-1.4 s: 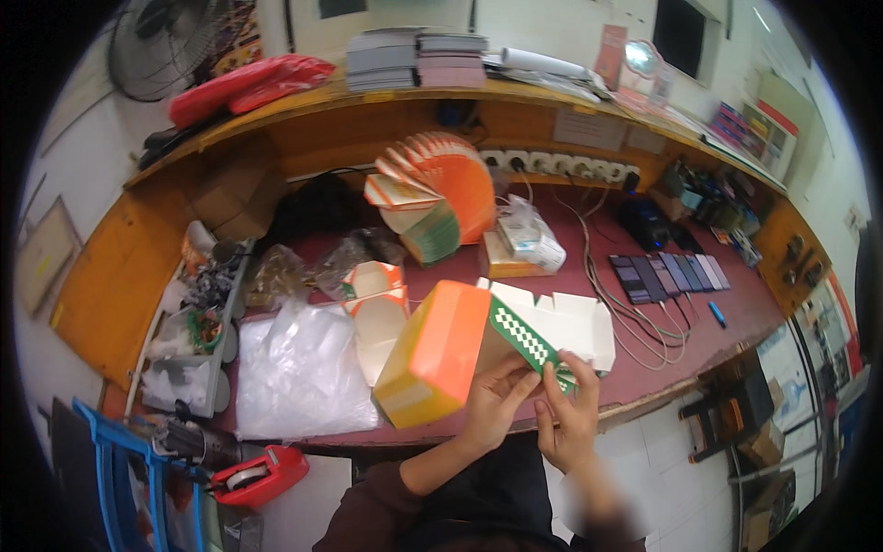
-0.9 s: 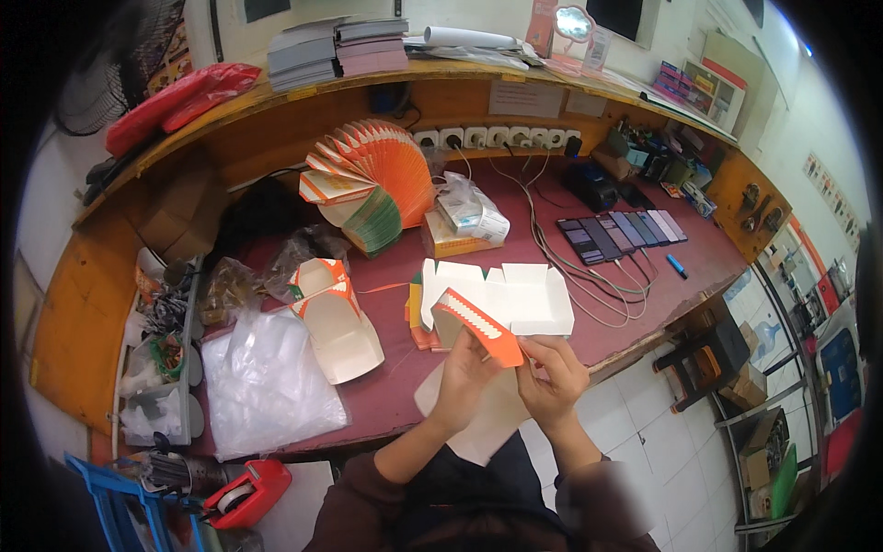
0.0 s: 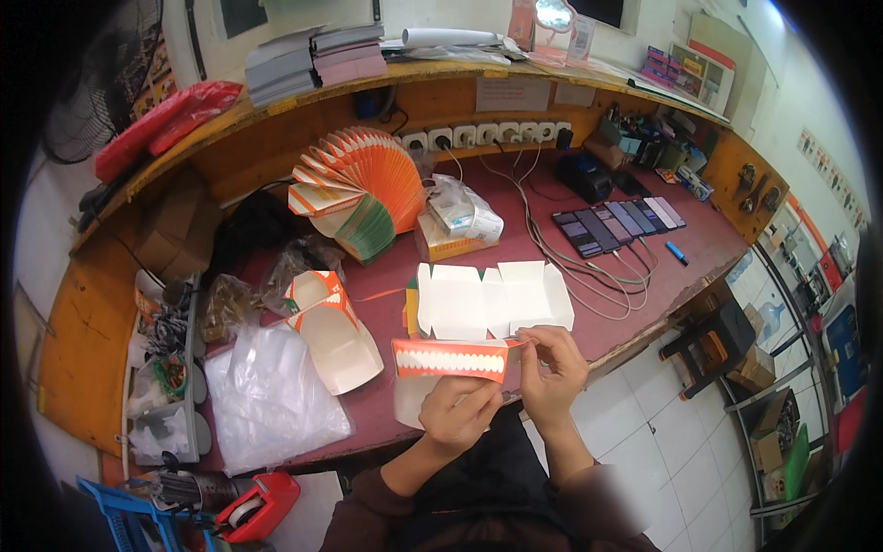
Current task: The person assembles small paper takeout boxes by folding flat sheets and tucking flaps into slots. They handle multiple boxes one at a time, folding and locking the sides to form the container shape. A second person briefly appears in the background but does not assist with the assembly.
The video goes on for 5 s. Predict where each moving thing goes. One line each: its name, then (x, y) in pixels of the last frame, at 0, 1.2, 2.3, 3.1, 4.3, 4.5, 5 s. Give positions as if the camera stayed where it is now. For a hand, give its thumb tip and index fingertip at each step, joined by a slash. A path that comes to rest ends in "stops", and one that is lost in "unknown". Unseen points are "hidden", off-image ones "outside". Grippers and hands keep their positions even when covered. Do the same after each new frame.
orange and green paper takeout box: (448, 370) (493, 322) (464, 382) (462, 368) (519, 354) (459, 344) (464, 350)
left hand: (490, 384)/(490, 381) (391, 342)/(413, 312) (468, 386)/(459, 363) (470, 371)/(460, 349) (503, 358)/(500, 338) (490, 356)/(488, 343) (503, 357)/(499, 339)
right hand: (520, 344)/(522, 335) (532, 351)/(536, 339) (506, 366)/(509, 357) (482, 386)/(476, 348) (545, 339)/(547, 333) (534, 346)/(534, 336) (519, 356)/(524, 347)

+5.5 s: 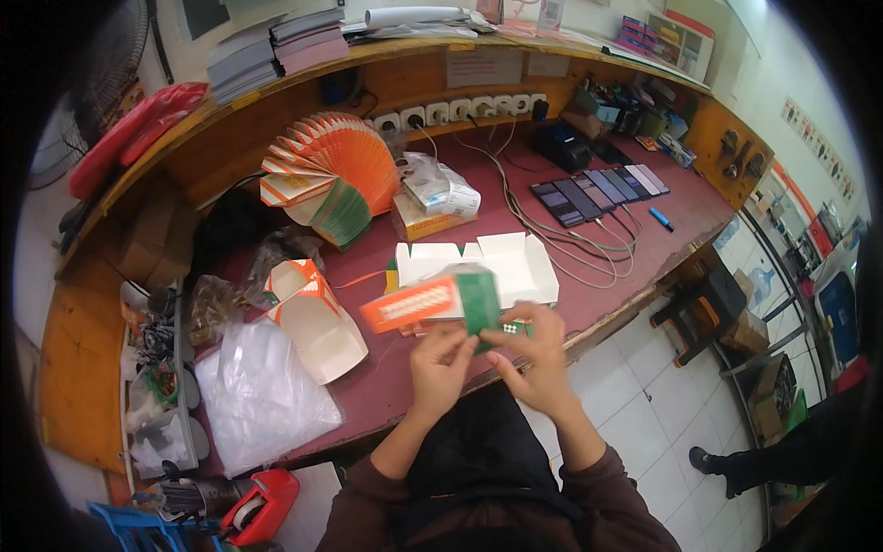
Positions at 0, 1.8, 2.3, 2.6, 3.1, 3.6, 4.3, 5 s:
orange and green paper takeout box: (439, 304) (404, 380) (319, 310) (323, 321) (311, 315) stops
orange and green paper takeout box: (486, 262) (486, 262) (486, 262) (486, 262) (486, 262) (486, 262) (467, 254) (432, 277)
left hand: (479, 347)/(479, 336) (354, 391)/(363, 378) (320, 354)/(304, 329) (313, 347)/(290, 331) (249, 399)/(219, 383) unknown
right hand: (489, 357)/(493, 318) (434, 371)/(425, 357) (352, 301)/(358, 279) (354, 326)/(360, 297) (551, 267)/(569, 253) (540, 271)/(561, 257) (534, 219)/(545, 210) (496, 305)/(494, 274)

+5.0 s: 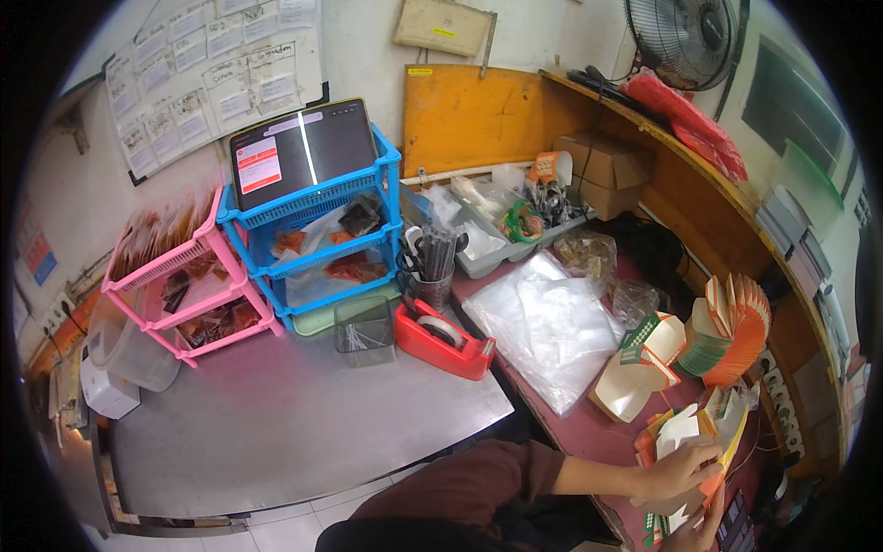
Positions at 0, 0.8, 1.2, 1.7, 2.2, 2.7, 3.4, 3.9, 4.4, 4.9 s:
orange and green paper takeout box: (697, 448) (665, 458) (695, 451) (665, 484) (681, 467) (670, 447) (635, 475) (650, 470) (662, 508) (654, 509)
left hand: (716, 469)/(712, 464) (698, 515)/(703, 504) (690, 483)/(693, 471) (651, 535)/(666, 526) (676, 513)/(687, 503) (666, 491)/(672, 476) (650, 516)/(655, 513) (659, 528)/(669, 519) (676, 455)/(691, 469) (668, 508)/(677, 504)
right hand: (707, 500)/(725, 489) (698, 515)/(700, 508) (654, 500)/(686, 487) (685, 526)/(681, 519) (681, 527)/(689, 526) (639, 504)/(688, 497) (663, 533)/(673, 531) (666, 531)/(673, 528) (666, 533)/(687, 534) (676, 530)/(679, 532)

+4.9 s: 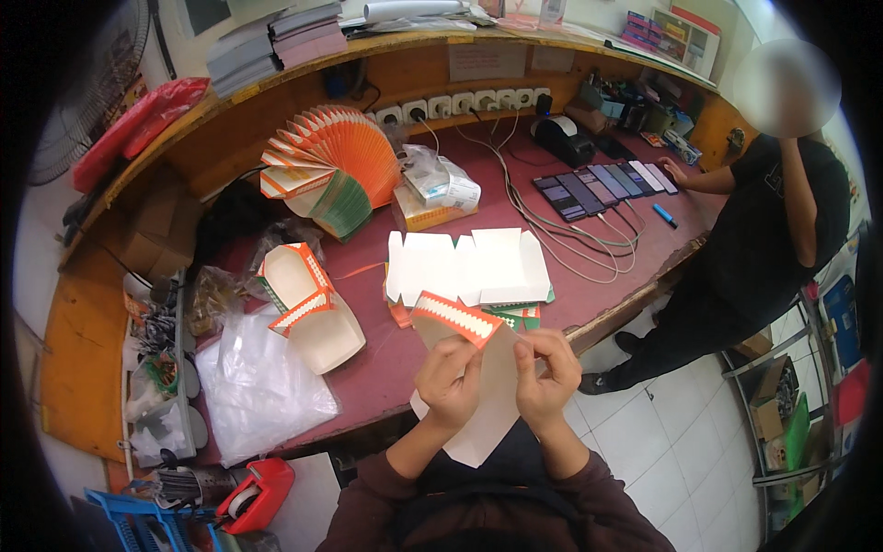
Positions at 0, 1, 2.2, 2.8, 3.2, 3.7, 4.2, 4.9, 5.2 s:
orange and green paper takeout box: (469, 362) (443, 304) (389, 319) (417, 358) (415, 345) (408, 298) (452, 355) (445, 439) (417, 441)
left hand: (476, 345)/(473, 338) (436, 323)/(444, 303) (464, 341)/(453, 328) (481, 361)/(479, 338) (479, 341)/(476, 325) (443, 334)/(445, 314) (487, 413)/(488, 389) (462, 430)/(464, 428) (430, 432)/(438, 446)
right hand: (510, 347)/(516, 343) (470, 362)/(461, 321) (467, 360)/(466, 332) (497, 328)/(494, 325) (498, 330)/(500, 325) (467, 361)/(452, 319) (475, 343)/(484, 316) (501, 384)/(510, 397) (454, 389)/(449, 391)

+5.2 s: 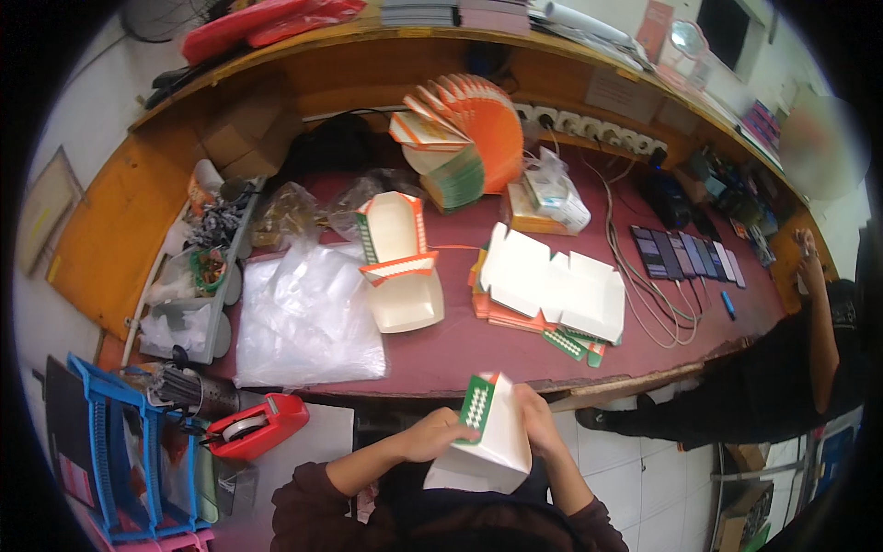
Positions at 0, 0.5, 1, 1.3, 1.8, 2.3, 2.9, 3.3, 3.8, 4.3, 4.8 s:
orange and green paper takeout box: (486, 435) (401, 274) (382, 257) (389, 273) (419, 255) stops
orange and green paper takeout box: (552, 284) (552, 284) (552, 284) (552, 284) (558, 286) (558, 277) (579, 271) (591, 341) (576, 332) (567, 343) (583, 311)
left hand: (478, 427)/(474, 442) (373, 293)/(381, 273) (396, 282)/(387, 254) (414, 280)/(390, 258) (386, 282)/(374, 261) (534, 325)/(535, 297) (553, 279)/(562, 286) (573, 302)/(572, 293) (583, 352)/(585, 338) (587, 373)/(593, 354) (578, 353)/(577, 334)
right hand: (509, 393)/(499, 394) (438, 271)/(447, 259) (453, 261)/(467, 249) (456, 275)/(462, 248) (603, 327)/(631, 329) (613, 295)/(618, 294) (589, 321)/(598, 298) (591, 346)/(600, 333) (604, 346)/(607, 343) (598, 364)/(614, 366) (565, 380)/(581, 351)

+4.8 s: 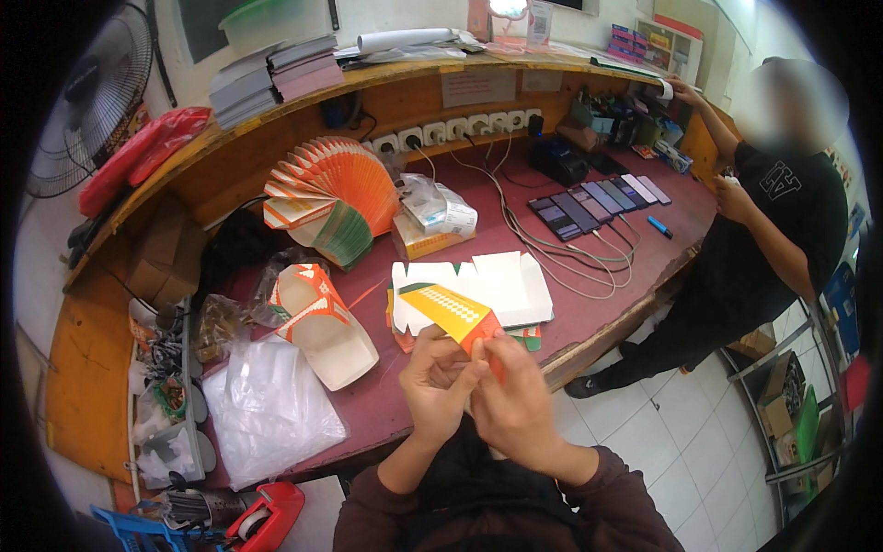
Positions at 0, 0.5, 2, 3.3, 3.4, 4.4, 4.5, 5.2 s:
orange and green paper takeout box: (453, 320) (457, 342) (414, 309) (403, 348) (412, 325) (438, 357) (434, 360) (304, 450)
left hand: (477, 356)/(468, 340) (520, 378)/(504, 357) (511, 363)/(501, 354) (456, 344)/(451, 324) (451, 342)/(449, 320) (462, 352)/(466, 337) (479, 367)/(476, 346) (418, 429)/(395, 410)
right hand: (481, 384)/(478, 354) (520, 326)/(524, 320) (512, 343)/(520, 340) (483, 366)/(470, 343) (484, 364)/(471, 343) (507, 359)/(506, 346) (507, 363)/(505, 348) (410, 447)/(416, 423)

